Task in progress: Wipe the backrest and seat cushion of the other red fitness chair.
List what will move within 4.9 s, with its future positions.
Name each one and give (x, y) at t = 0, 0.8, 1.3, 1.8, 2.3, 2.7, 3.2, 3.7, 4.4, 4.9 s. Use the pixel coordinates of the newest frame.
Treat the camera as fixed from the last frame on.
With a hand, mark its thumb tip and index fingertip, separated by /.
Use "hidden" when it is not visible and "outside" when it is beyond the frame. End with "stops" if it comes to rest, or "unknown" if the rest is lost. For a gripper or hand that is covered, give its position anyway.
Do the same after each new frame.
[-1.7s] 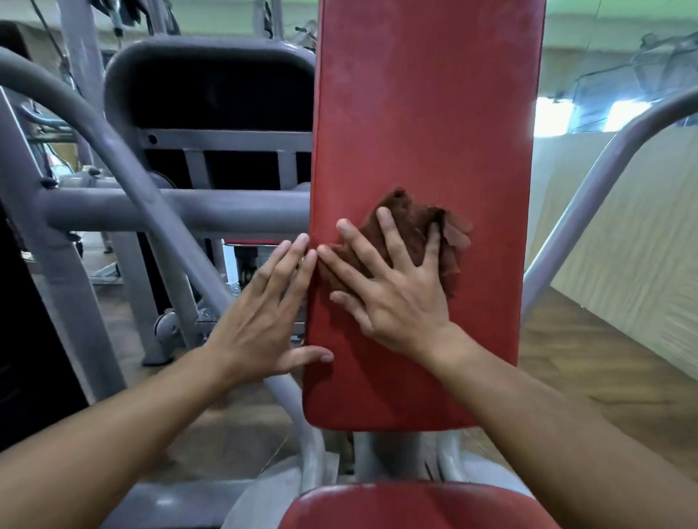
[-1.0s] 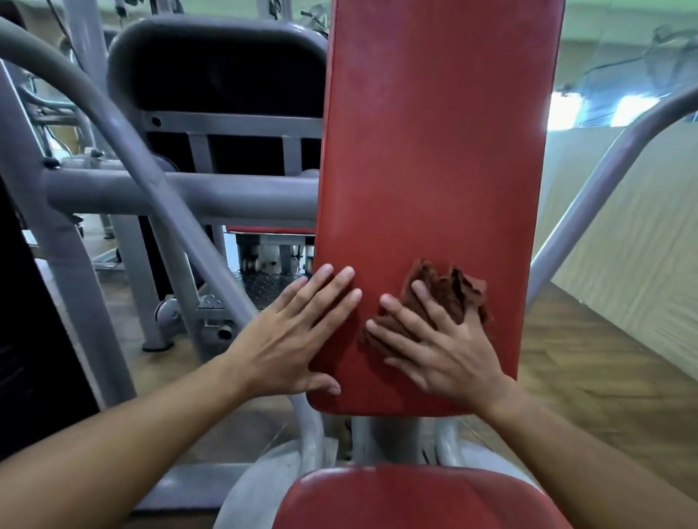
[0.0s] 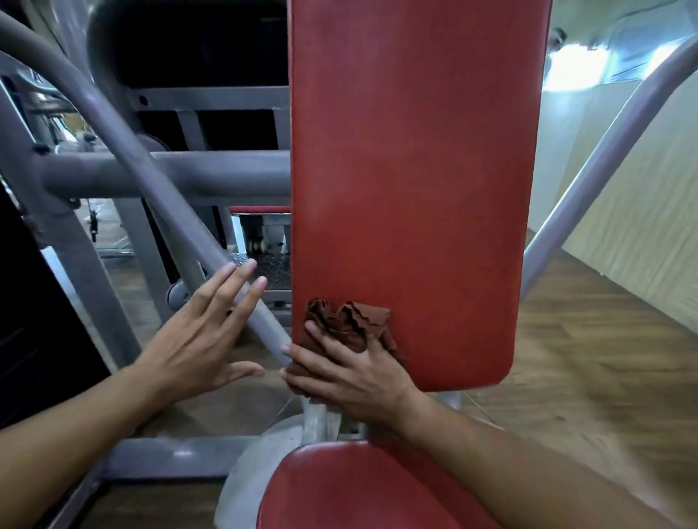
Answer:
brown rag: (345, 338) (484, 301) (444, 496) (457, 467) (476, 452) (498, 460) outside outside outside outside
left hand: (269, 367)/(262, 274) (326, 346)/(339, 288) (369, 482)/(377, 415) outside/(369, 472) outside/(393, 451) outside/(389, 448) outside/(388, 453) outside/(385, 453) outside outside
right hand: (316, 377)/(288, 357) (438, 315)/(442, 283) (408, 499)/(408, 432) (397, 484)/(398, 442) (420, 451)/(419, 427) (454, 478)/(450, 449) outside outside (454, 505)/(439, 464) (460, 501)/(445, 462)

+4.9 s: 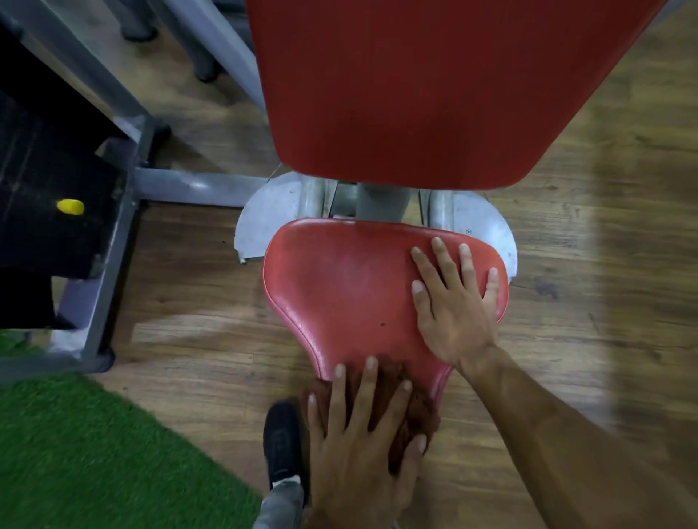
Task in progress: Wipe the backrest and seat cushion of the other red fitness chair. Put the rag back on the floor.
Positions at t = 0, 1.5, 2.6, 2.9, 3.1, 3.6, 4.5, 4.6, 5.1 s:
brown rag: (373, 404) (350, 247) (394, 303) (395, 295) (402, 316) (651, 285) hidden hidden hidden
left hand: (422, 445)/(407, 383) (393, 268)/(383, 220) (317, 288)/(320, 256) (305, 284)/(318, 246) (306, 313)/(315, 289) (315, 413)/(336, 213) unknown
right hand: (420, 280)/(420, 248) (420, 282)/(420, 251) (341, 326)/(347, 289) (332, 307)/(350, 272) (361, 326)/(373, 320) (537, 343)/(506, 300) unknown

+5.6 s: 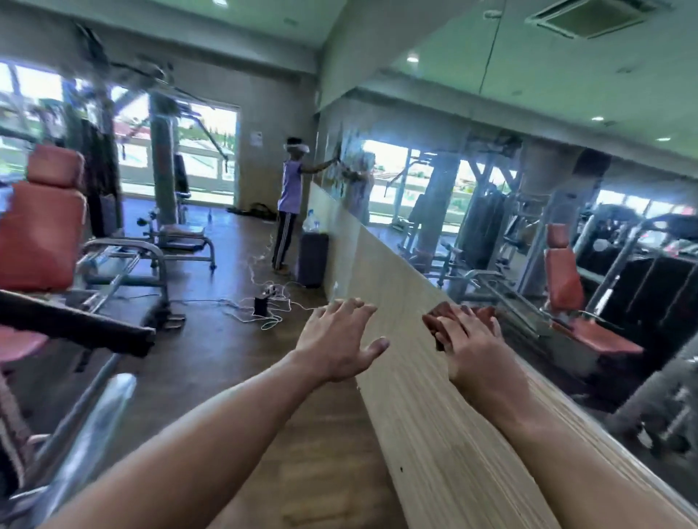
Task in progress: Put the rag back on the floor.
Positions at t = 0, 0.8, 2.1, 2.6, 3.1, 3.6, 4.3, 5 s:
brown rag: (458, 322) (285, 214) (244, 169) (244, 164) (252, 163) (263, 162) (261, 158) (222, 158)
left hand: (387, 338)/(374, 303) (268, 219)/(258, 208) (232, 170)/(229, 166) (235, 163)/(232, 160) (244, 164)/(243, 159) (257, 163)/(256, 160) (257, 159)/(256, 156) (222, 159)/(218, 157)
right hand: (444, 344)/(443, 327) (280, 223)/(278, 218) (241, 172)/(240, 171) (241, 166)/(241, 165) (249, 164)/(250, 163) (260, 163)/(261, 163) (259, 158)/(260, 159) (222, 159)/(220, 159)

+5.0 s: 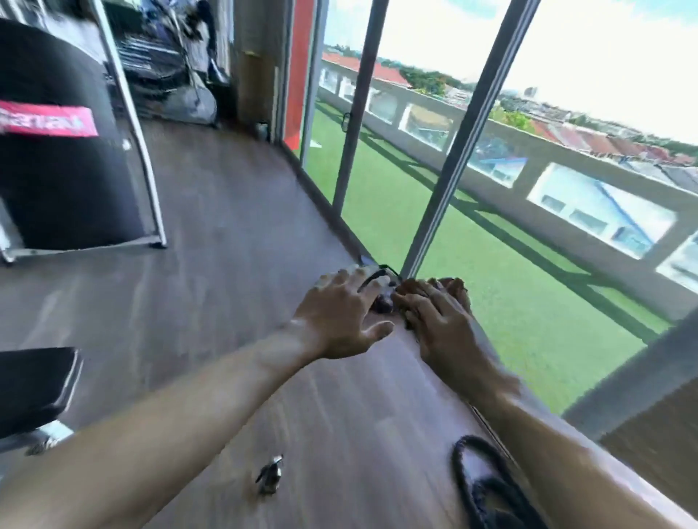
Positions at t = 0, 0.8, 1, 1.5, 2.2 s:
brown rag: (432, 296) (257, 293) (251, 312) (260, 392) (272, 459)
left hand: (389, 320)/(382, 274) (250, 284)/(226, 310) (243, 311)/(246, 313) (258, 391)/(247, 386) (270, 473)/(267, 476)
right hand: (407, 311)/(403, 296) (267, 302)/(251, 308) (267, 326)/(246, 332) (256, 386)/(248, 390) (268, 446)/(269, 445)

